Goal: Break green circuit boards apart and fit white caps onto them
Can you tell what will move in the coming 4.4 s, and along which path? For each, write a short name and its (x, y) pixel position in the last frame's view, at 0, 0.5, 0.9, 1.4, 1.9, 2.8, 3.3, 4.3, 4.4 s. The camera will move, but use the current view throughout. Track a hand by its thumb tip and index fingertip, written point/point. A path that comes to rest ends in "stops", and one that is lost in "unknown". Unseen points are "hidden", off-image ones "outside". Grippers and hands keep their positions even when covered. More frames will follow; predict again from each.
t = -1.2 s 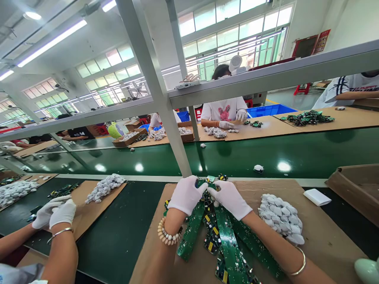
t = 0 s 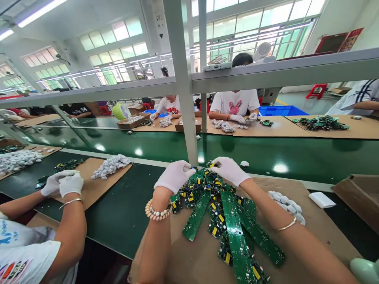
green circuit board strip: (197, 215) (200, 209) (192, 216) (196, 203) (208, 174) (204, 174) (204, 177) (212, 176) (212, 177)
left hand: (195, 171)/(192, 170) (201, 224)/(195, 209) (188, 227)/(189, 214) (180, 213)/(183, 186) (203, 169)/(197, 164) (201, 168)/(198, 167) (206, 174)/(202, 171) (216, 175)/(211, 172) (215, 175)/(211, 172)
right hand: (212, 168)/(212, 166) (213, 186)/(209, 170) (221, 180)/(215, 180) (224, 192)/(211, 193) (229, 171)/(220, 167) (218, 173)/(210, 171) (214, 174)/(210, 172) (214, 180)/(213, 171) (214, 180)/(212, 171)

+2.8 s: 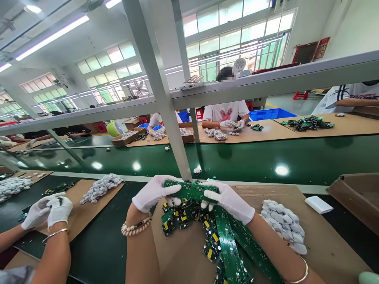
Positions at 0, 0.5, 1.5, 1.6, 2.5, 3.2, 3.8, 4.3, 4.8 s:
green circuit board strip: (191, 191) (192, 193) (200, 192) (200, 192) (200, 192) (201, 192) hidden hidden hidden
green circuit board strip: (228, 248) (228, 248) (228, 248) (228, 248) (228, 248) (228, 248) (232, 263) (223, 257) (209, 201)
left hand: (185, 185)/(185, 183) (191, 191)/(189, 188) (201, 191)/(199, 187) (201, 191)/(199, 187) (203, 193)/(201, 188) (197, 194)/(197, 188) (195, 200)/(191, 192) (213, 212)/(209, 199) (216, 196)/(209, 204)
right hand: (203, 189)/(197, 187) (202, 189)/(199, 186) (201, 196)/(200, 186) (200, 196)/(200, 186) (200, 195)/(198, 188) (203, 201)/(199, 185) (214, 223)/(218, 208) (216, 213)/(222, 206) (220, 187)/(218, 179)

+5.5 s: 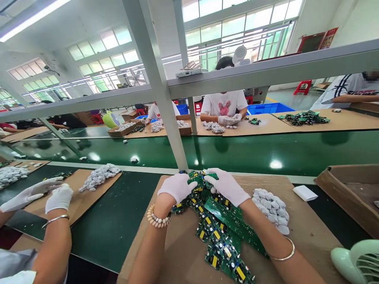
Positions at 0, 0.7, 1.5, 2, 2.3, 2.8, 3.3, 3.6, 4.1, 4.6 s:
left hand: (197, 182)/(189, 187) (192, 187)/(186, 181) (193, 184)/(184, 190) (192, 187)/(181, 186) (201, 186)/(190, 189) (204, 184)/(193, 191) (205, 178)/(196, 182) (204, 178)/(199, 182) (199, 179)/(196, 186) (195, 178)/(190, 184)
right hand: (204, 176)/(203, 172) (203, 177)/(200, 173) (204, 175)/(202, 177) (202, 175)/(196, 170) (199, 183)/(199, 186) (202, 181)/(199, 175) (201, 182)/(197, 176) (202, 179)/(199, 177) (201, 179)/(202, 184) (200, 183)/(200, 179)

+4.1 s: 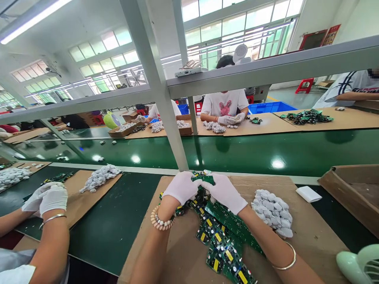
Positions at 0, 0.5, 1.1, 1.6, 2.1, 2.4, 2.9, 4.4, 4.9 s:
green circuit board strip: (236, 226) (236, 226) (233, 228) (240, 232) (210, 184) (198, 190) (198, 187) (198, 185) (195, 191)
left hand: (200, 180)/(197, 187) (196, 179)/(191, 186) (193, 180)/(185, 189) (199, 169)/(204, 172) (216, 180)/(217, 186) (204, 189)/(201, 193) (200, 191)/(194, 195) (201, 190)/(195, 195) (200, 176)/(205, 176)
right hand: (201, 181)/(203, 185) (201, 184)/(201, 181) (213, 214)/(213, 206) (213, 215)/(221, 203) (222, 157)/(232, 165) (214, 172)/(212, 171) (210, 173)/(210, 176) (203, 184)/(199, 178) (198, 178)/(191, 180)

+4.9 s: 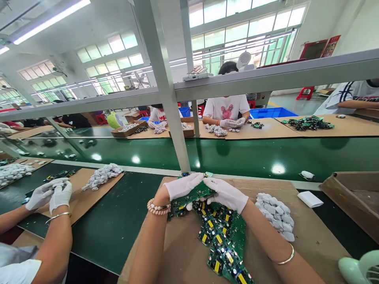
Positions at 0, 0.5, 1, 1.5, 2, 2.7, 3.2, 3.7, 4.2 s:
green circuit board strip: (200, 190) (200, 188) (205, 181) (205, 179) (203, 184) (206, 180) (207, 178) (201, 183) (184, 178)
left hand: (204, 176)/(207, 177) (199, 171)/(200, 169) (209, 178)/(203, 184) (206, 178)/(199, 182) (207, 170)/(200, 181) (208, 178)/(202, 180) (203, 180)/(199, 181) (195, 177)/(191, 181) (181, 176)/(178, 180)
right hand: (201, 178)/(195, 181) (198, 188)/(196, 184) (205, 178)/(205, 174) (205, 179)/(207, 174) (207, 170)/(200, 177) (204, 181)/(205, 176) (203, 181)/(207, 180) (200, 185)/(205, 179) (179, 184)/(181, 172)

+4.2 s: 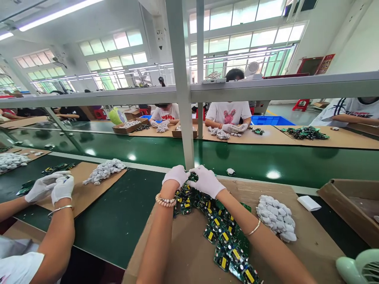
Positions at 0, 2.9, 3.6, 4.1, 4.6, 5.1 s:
green circuit board strip: (235, 251) (235, 251) (235, 251) (235, 251) (243, 252) (258, 254)
left hand: (190, 174)/(186, 178) (241, 186)/(226, 152) (201, 175)/(234, 168) (193, 172)/(233, 168) (187, 146)/(198, 152) (205, 157)/(211, 149)
right hand: (188, 182)/(189, 171) (233, 169)/(238, 176) (238, 170)/(221, 201) (226, 173)/(227, 184) (222, 225)/(232, 230) (235, 230)/(247, 239)

